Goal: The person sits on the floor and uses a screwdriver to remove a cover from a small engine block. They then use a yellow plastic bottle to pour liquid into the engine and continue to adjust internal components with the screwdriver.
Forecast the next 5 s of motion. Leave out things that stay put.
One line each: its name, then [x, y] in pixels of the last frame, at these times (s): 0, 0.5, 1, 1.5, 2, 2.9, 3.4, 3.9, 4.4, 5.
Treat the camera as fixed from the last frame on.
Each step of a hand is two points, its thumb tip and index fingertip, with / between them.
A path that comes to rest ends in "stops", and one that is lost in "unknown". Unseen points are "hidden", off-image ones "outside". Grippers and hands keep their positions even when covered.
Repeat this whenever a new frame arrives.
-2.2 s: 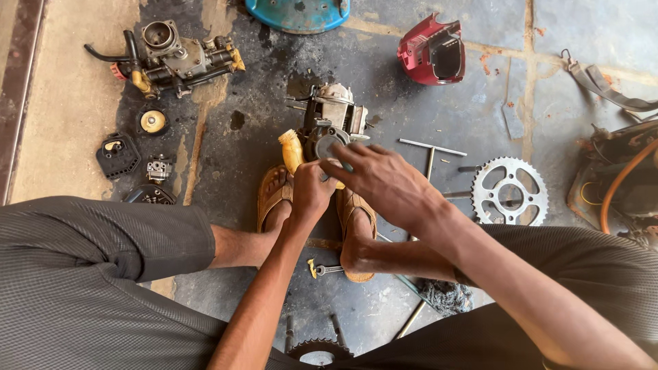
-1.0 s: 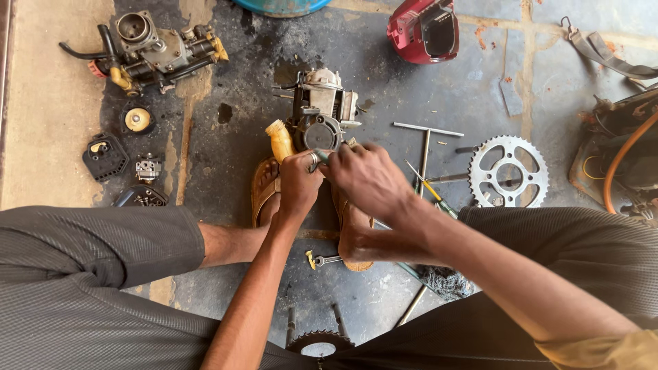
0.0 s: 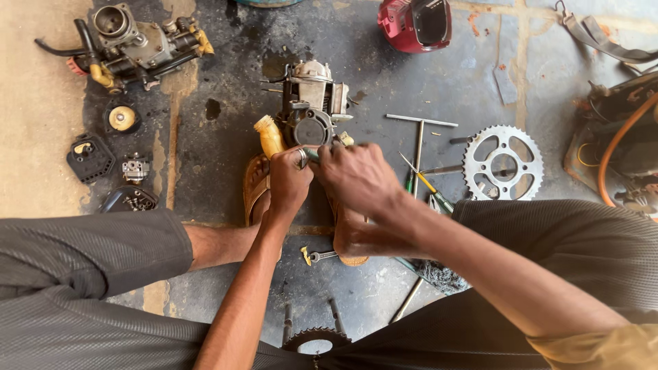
teal-handled screwdriver: [314, 155] [320, 164] [328, 178] [332, 173] [324, 164] [324, 175] hidden hidden hidden hidden
left hand: [310, 162]/[319, 148] [317, 160]/[323, 147] [318, 159]/[320, 148] [321, 161]/[321, 150] [320, 162]/[322, 151] [319, 159]/[320, 150] [301, 166]/[337, 124] [304, 180]/[339, 121] [313, 160]/[336, 124] [319, 159]/[325, 132]
right hand: [321, 168]/[336, 162] [329, 165]/[327, 163] [334, 166]/[323, 160] [367, 164]/[314, 153] [354, 158]/[321, 134] [338, 165]/[322, 159] [318, 180]/[319, 166] [304, 175]/[327, 183] [309, 171]/[311, 156] [303, 164]/[298, 164]

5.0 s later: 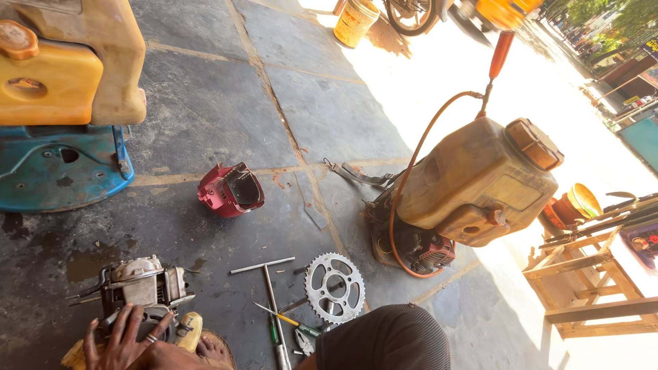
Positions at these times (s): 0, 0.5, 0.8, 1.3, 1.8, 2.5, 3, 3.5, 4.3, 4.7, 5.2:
small engine with yellow fuel tank: [139, 306] [138, 307] [143, 313] [127, 351] [129, 335] [126, 333] [117, 336] [123, 334] [116, 346] [110, 350] [142, 327]
teal-handled screwdriver: hidden hidden hidden [131, 339] [141, 330] [129, 332] [137, 320] [118, 346] [96, 349] [84, 351] [161, 338]
left hand: [164, 351]/[166, 315] [180, 341]/[178, 304] [177, 368]/[166, 312] [138, 331]/[138, 328] [141, 326]/[140, 324] [136, 324]/[147, 315] [140, 330]/[139, 320] [131, 332]/[130, 327] [130, 334]/[135, 317] [130, 331]/[130, 317] [139, 324]/[132, 330]
right hand: outside outside/[129, 369] [130, 360]/[125, 353] [99, 315]/[102, 323] [112, 310]/[113, 314] [121, 340]/[111, 318] [119, 335]/[127, 308] [88, 361]/[91, 338] [90, 349]/[87, 326] [92, 361]/[57, 329] [176, 352]/[141, 324]

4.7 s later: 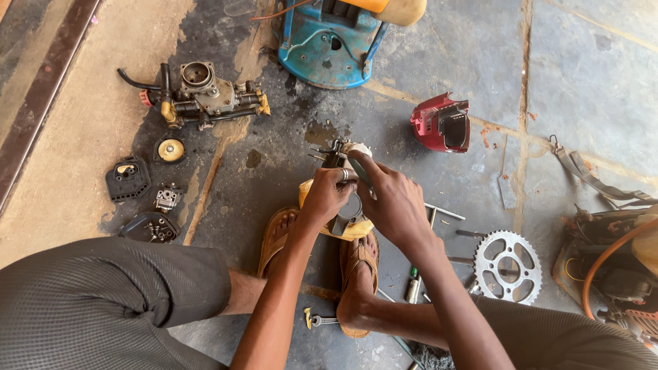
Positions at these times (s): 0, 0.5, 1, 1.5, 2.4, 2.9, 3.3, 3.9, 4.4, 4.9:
small engine with yellow fuel tank: [340, 189] [348, 190] [350, 189] [351, 191] [348, 189] [344, 185] [344, 185] [341, 181] [333, 172] [341, 184]
teal-handled screwdriver: [361, 173] [420, 190] [426, 204] [391, 184] [375, 185] [361, 180] [364, 198] [376, 192] [358, 207] [369, 204]
left hand: [356, 184]/[360, 175] [348, 187]/[342, 188] [339, 191]/[343, 180] [352, 183]/[356, 184] [362, 188]/[358, 183] [363, 187]/[358, 181] [357, 186]/[360, 184] [350, 192]/[361, 185] [359, 196]/[363, 195] [362, 200]/[368, 193]
right hand: [362, 182]/[354, 150] [426, 206]/[411, 173] [438, 225]/[421, 189] [404, 203]/[387, 164] [385, 195]/[373, 171] [374, 198]/[352, 167] [358, 219]/[356, 188] [363, 200]/[359, 190] [375, 221]/[345, 187] [371, 220]/[370, 188]

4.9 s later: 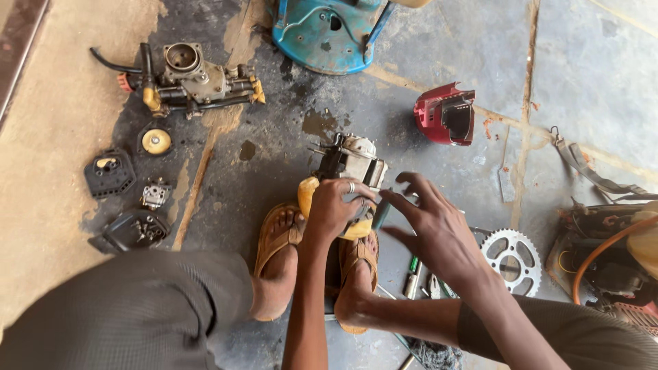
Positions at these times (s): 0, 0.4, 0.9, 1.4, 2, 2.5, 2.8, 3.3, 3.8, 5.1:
small engine with yellow fuel tank: [344, 183] [351, 181] stops
teal-handled screwdriver: [381, 212] [386, 203] [388, 201] [395, 207] [405, 215] [397, 195] [397, 203] [379, 187] hidden [389, 183]
left hand: [367, 200]/[373, 193] [367, 197]/[372, 188] [364, 194]/[367, 184] [361, 189]/[363, 181] [360, 189]/[364, 176] stops
right hand: [384, 229]/[382, 193] [396, 200]/[400, 195] [365, 213]/[383, 183] [382, 196]/[380, 184] [412, 213]/[394, 184] [386, 199]/[391, 177] [402, 201]/[392, 168] [380, 200]/[389, 191] [377, 197]/[384, 187] [392, 195]/[391, 185]

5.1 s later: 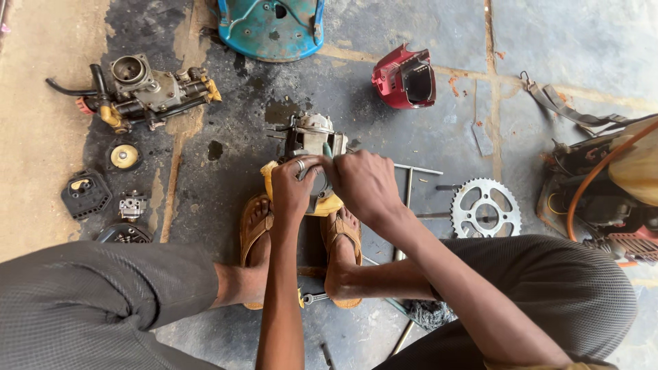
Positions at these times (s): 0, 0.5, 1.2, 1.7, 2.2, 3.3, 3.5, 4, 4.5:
teal-handled screwdriver: [328, 156] [320, 159] [317, 155] hidden hidden hidden hidden hidden [301, 162]
left hand: [315, 168]/[318, 155] [314, 170]/[316, 159] [320, 183]/[314, 155] [336, 190]/[317, 156] [310, 173]/[307, 149] [327, 199]/[314, 157] [313, 200]/[316, 159] [313, 193]/[316, 161] [337, 186]/[313, 158]
right hand: [332, 167]/[331, 158] [327, 166]/[340, 169] [316, 160]/[334, 175] [321, 156]/[329, 158] [326, 153]/[319, 153] [327, 192]/[328, 196] [328, 194]/[328, 197] [322, 193]/[324, 196] [316, 163]/[317, 174]

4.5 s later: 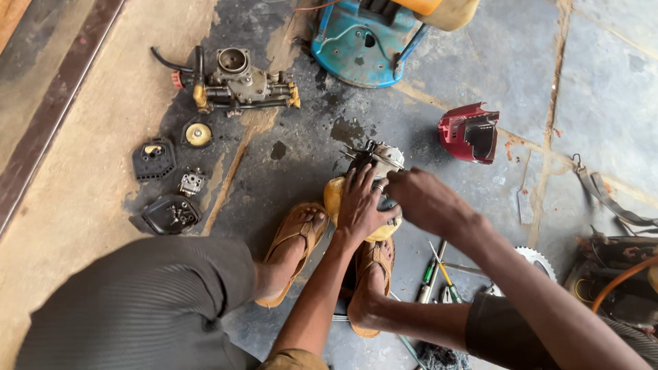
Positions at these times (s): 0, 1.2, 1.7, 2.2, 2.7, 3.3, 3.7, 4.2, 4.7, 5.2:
small engine with yellow fuel tank: [370, 187] [380, 180] stops
teal-handled screwdriver: [383, 185] [373, 205] [379, 211] [385, 217] [385, 204] [380, 214] [389, 211] [395, 220] [397, 229] [383, 205]
left hand: [399, 213]/[382, 179] [364, 206]/[356, 205] [364, 207]/[366, 208] [364, 208]/[368, 202] [370, 208]/[372, 200] [366, 205]/[364, 204] [371, 206]/[374, 198] stops
right hand: [399, 190]/[397, 200] [390, 213]/[368, 197] [382, 226]/[377, 213] [369, 243]/[376, 204] [401, 212]/[400, 214] [412, 218]/[390, 192] [413, 219]/[402, 200] [416, 217]/[392, 183] [410, 214]/[393, 198] [401, 216]/[394, 214]

